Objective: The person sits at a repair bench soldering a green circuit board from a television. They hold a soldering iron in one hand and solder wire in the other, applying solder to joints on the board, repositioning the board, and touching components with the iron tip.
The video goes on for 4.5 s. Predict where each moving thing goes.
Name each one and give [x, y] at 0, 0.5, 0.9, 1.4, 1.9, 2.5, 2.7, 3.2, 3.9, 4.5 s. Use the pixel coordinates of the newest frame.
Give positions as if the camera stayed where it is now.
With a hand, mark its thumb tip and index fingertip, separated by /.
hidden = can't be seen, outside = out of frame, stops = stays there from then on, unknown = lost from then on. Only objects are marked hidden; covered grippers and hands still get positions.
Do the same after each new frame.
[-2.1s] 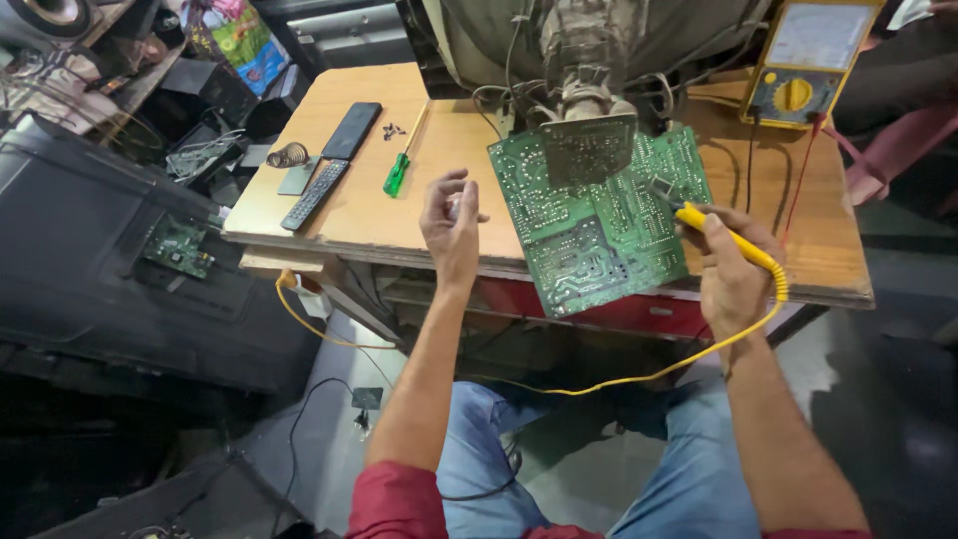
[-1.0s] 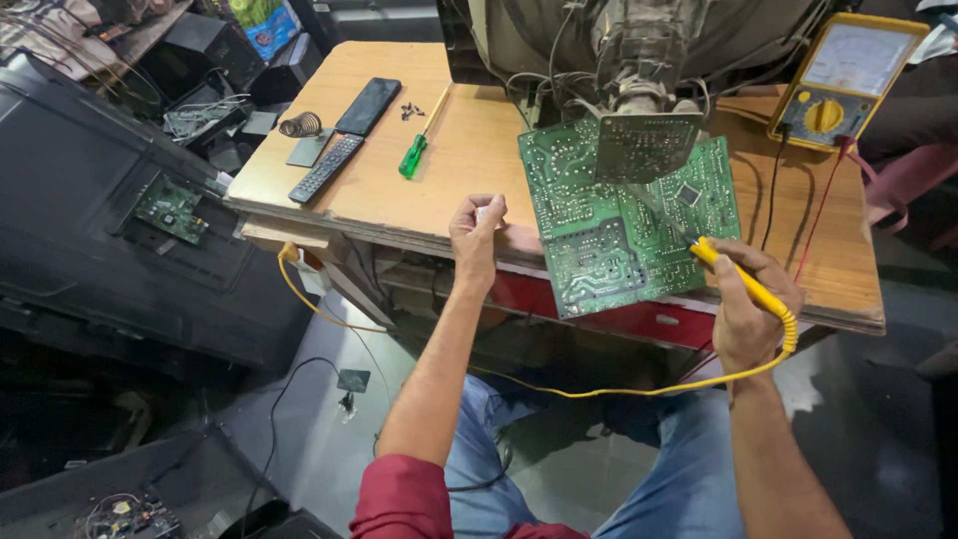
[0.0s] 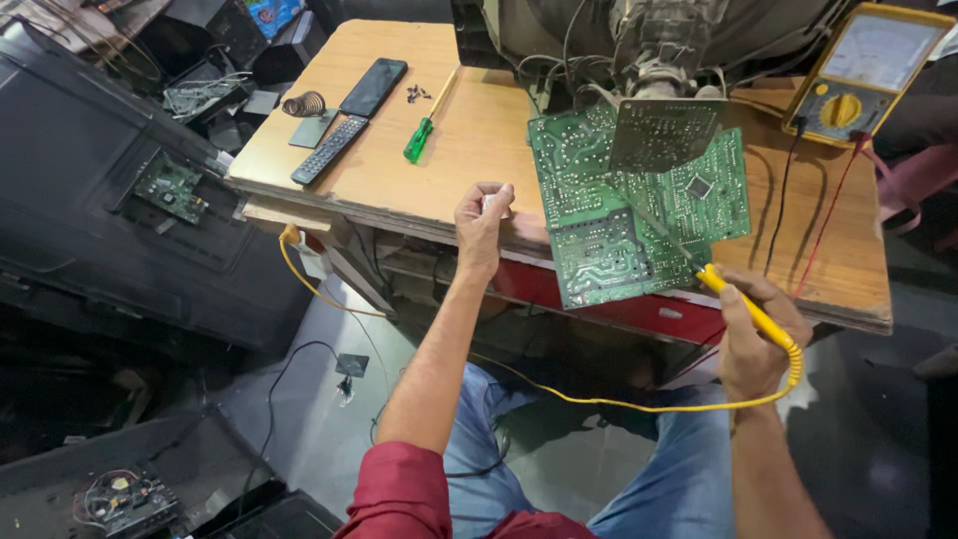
yellow soldering iron: [714, 280] [721, 281] [731, 272] [769, 279] [774, 285] [767, 289] [762, 288] [757, 290] [698, 277] [683, 272]
small red and white solder wire box: [491, 204] [492, 204] [492, 204] [560, 211] hidden hidden hidden [510, 222] [471, 242] [484, 238]
left hand: [508, 185]/[508, 190] [511, 186]/[510, 191] [509, 187]/[509, 191] [584, 191]/[588, 177] [620, 168]/[650, 121] [622, 155]/[648, 104] [627, 147]/[651, 100] [537, 214]/[523, 203] [488, 225]/[489, 225] [507, 227]/[503, 227]
right hand: [730, 290]/[727, 275] [740, 293]/[738, 277] [752, 286]/[751, 271] [796, 293]/[795, 278] [798, 303]/[800, 289] [787, 305]/[791, 289] [781, 306]/[786, 290] [778, 306]/[780, 290] [715, 290]/[717, 275] [700, 285]/[700, 270]

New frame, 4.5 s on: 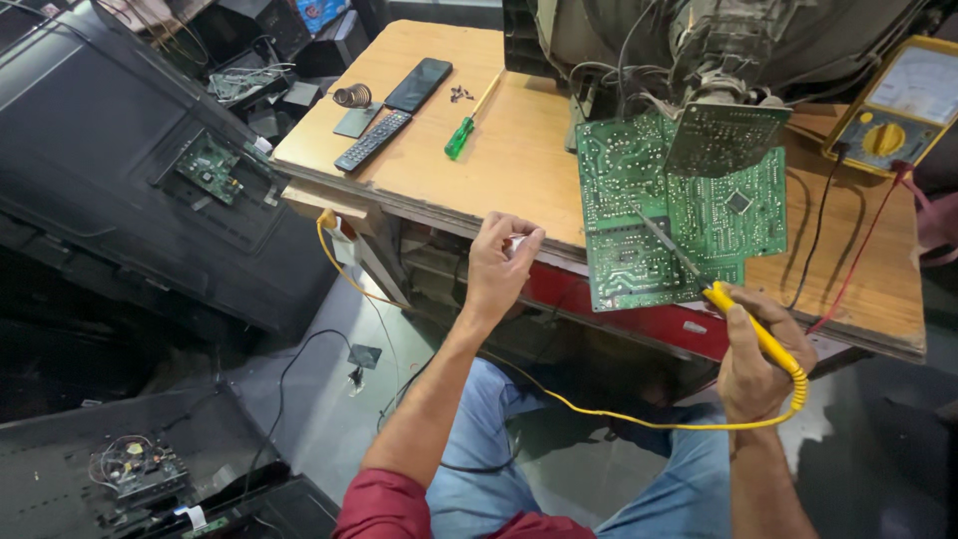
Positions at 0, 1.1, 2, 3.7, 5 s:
yellow soldering iron: [720, 296] [713, 292] [718, 292] [695, 283] [737, 297]
small red and white solder wire box: [513, 244] hidden [486, 177] stops
black remote control: [373, 141] [373, 141] [380, 115] [186, 109] [400, 139]
left hand: [539, 235]/[535, 234] [508, 157]/[502, 141] [392, 128]/[397, 89] [187, 85]/[140, 56] [468, 123]/[457, 111]
right hand: [738, 311]/[739, 296] [732, 305]/[730, 294] [739, 308]/[740, 293] [680, 309]/[682, 297] [758, 315]/[757, 302]

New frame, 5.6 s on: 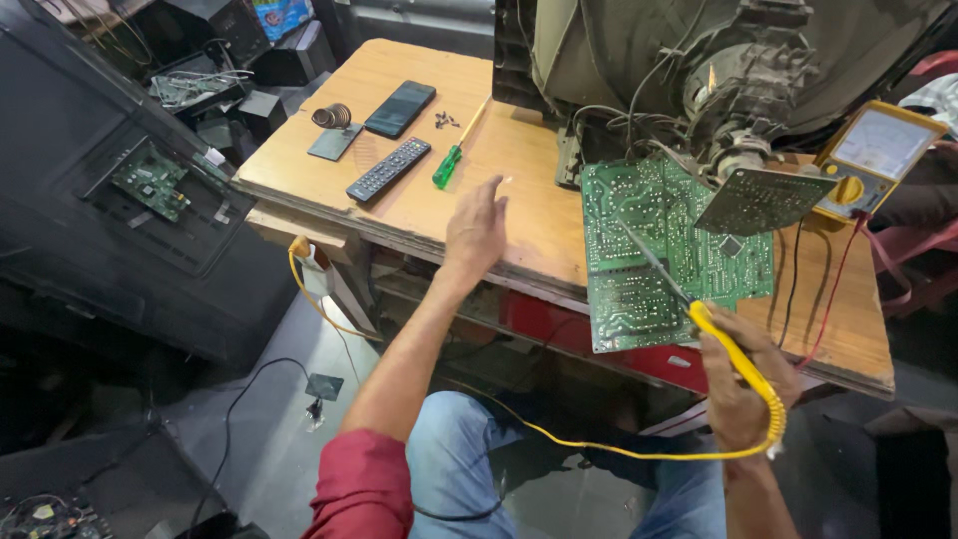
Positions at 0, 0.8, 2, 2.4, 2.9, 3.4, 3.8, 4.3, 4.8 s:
yellow soldering iron: [700, 314] [651, 285] [634, 293] stops
small red and white solder wire box: [493, 211] [531, 210] [545, 196] stops
left hand: [506, 202]/[501, 186] [561, 197]/[559, 203] [572, 189]/[566, 191] stops
right hand: [708, 335]/[717, 317] [649, 305]/[658, 290] [632, 316]/[628, 305] [630, 321]/[623, 308] stops

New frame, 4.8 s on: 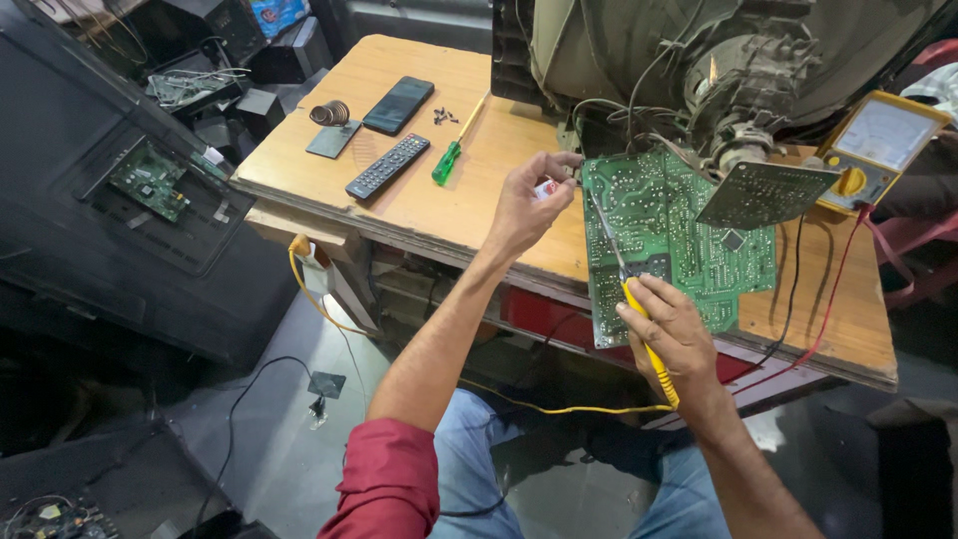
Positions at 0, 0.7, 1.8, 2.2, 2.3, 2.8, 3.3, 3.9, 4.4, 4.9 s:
yellow soldering iron: [630, 293] [626, 293] [625, 293] [645, 291] [650, 291] [644, 287] [637, 285] [630, 291] [630, 291] [644, 286]
right hand: [627, 323]/[619, 306] [626, 322]/[616, 307] [625, 324]/[615, 305] [640, 314]/[636, 302] [644, 312]/[645, 303] [638, 308]/[643, 299] [634, 309]/[634, 297] [628, 316]/[621, 302] [627, 316]/[620, 301] [641, 310]/[640, 299]

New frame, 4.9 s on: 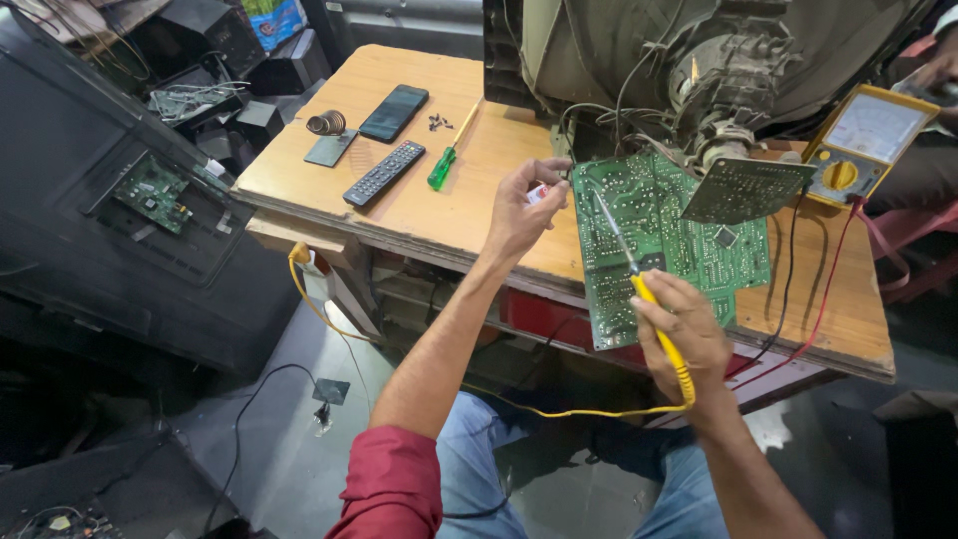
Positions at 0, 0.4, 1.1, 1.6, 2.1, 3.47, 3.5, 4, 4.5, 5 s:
yellow soldering iron: [641, 286] [661, 276] [654, 276] [644, 278] [643, 279] [668, 274] [674, 274] [688, 279] [684, 273] [680, 272]
small red and white solder wire box: [537, 193] [542, 193] [536, 192] [543, 193] [543, 195] [540, 193] [542, 192] [558, 183] stops
left hand: [566, 184]/[560, 188] [571, 184]/[565, 186] [566, 181]/[559, 184] [572, 186]/[563, 189] [572, 186]/[565, 189] [571, 182]/[565, 183] [571, 182]/[566, 183] [591, 183]/[585, 179] stops
right hand: [638, 310]/[636, 299] [662, 296]/[670, 283] [654, 297]/[661, 280] [644, 299]/[649, 285] [641, 302]/[646, 286] [663, 294]/[673, 279] [672, 295]/[681, 279] [700, 295]/[703, 278] [691, 288]/[694, 274] [688, 289]/[690, 270]

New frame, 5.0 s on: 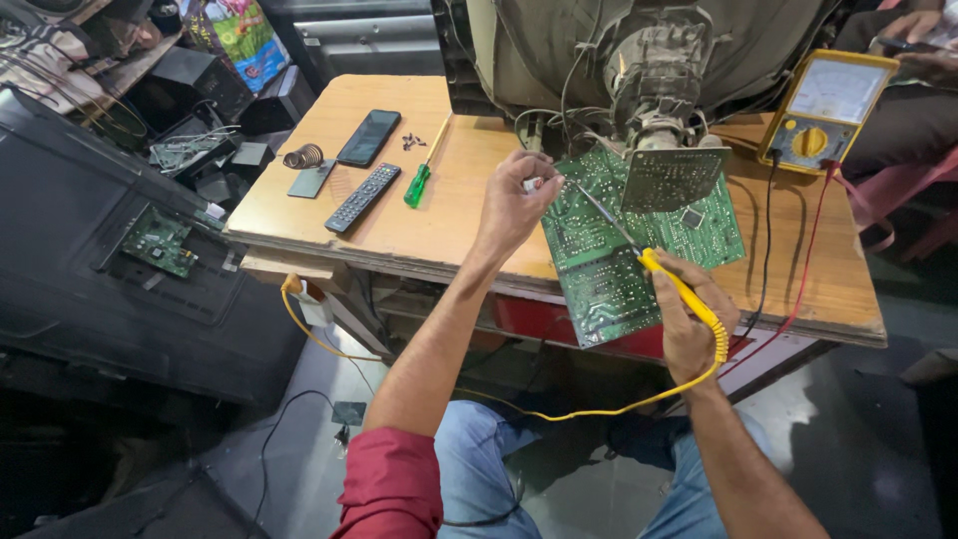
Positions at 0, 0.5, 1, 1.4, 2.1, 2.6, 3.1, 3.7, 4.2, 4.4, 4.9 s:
yellow soldering iron: [651, 260] [641, 264] [631, 269] [625, 272] [629, 269] [631, 268] [630, 267] [634, 266] [636, 265] stops
right hand: [660, 275]/[661, 257] [645, 283]/[649, 263] [631, 292]/[637, 266] [627, 297]/[633, 269] [629, 293]/[635, 267] [632, 289]/[639, 265] [629, 289]/[637, 264] [635, 287]/[643, 263] [640, 284]/[645, 263] stops

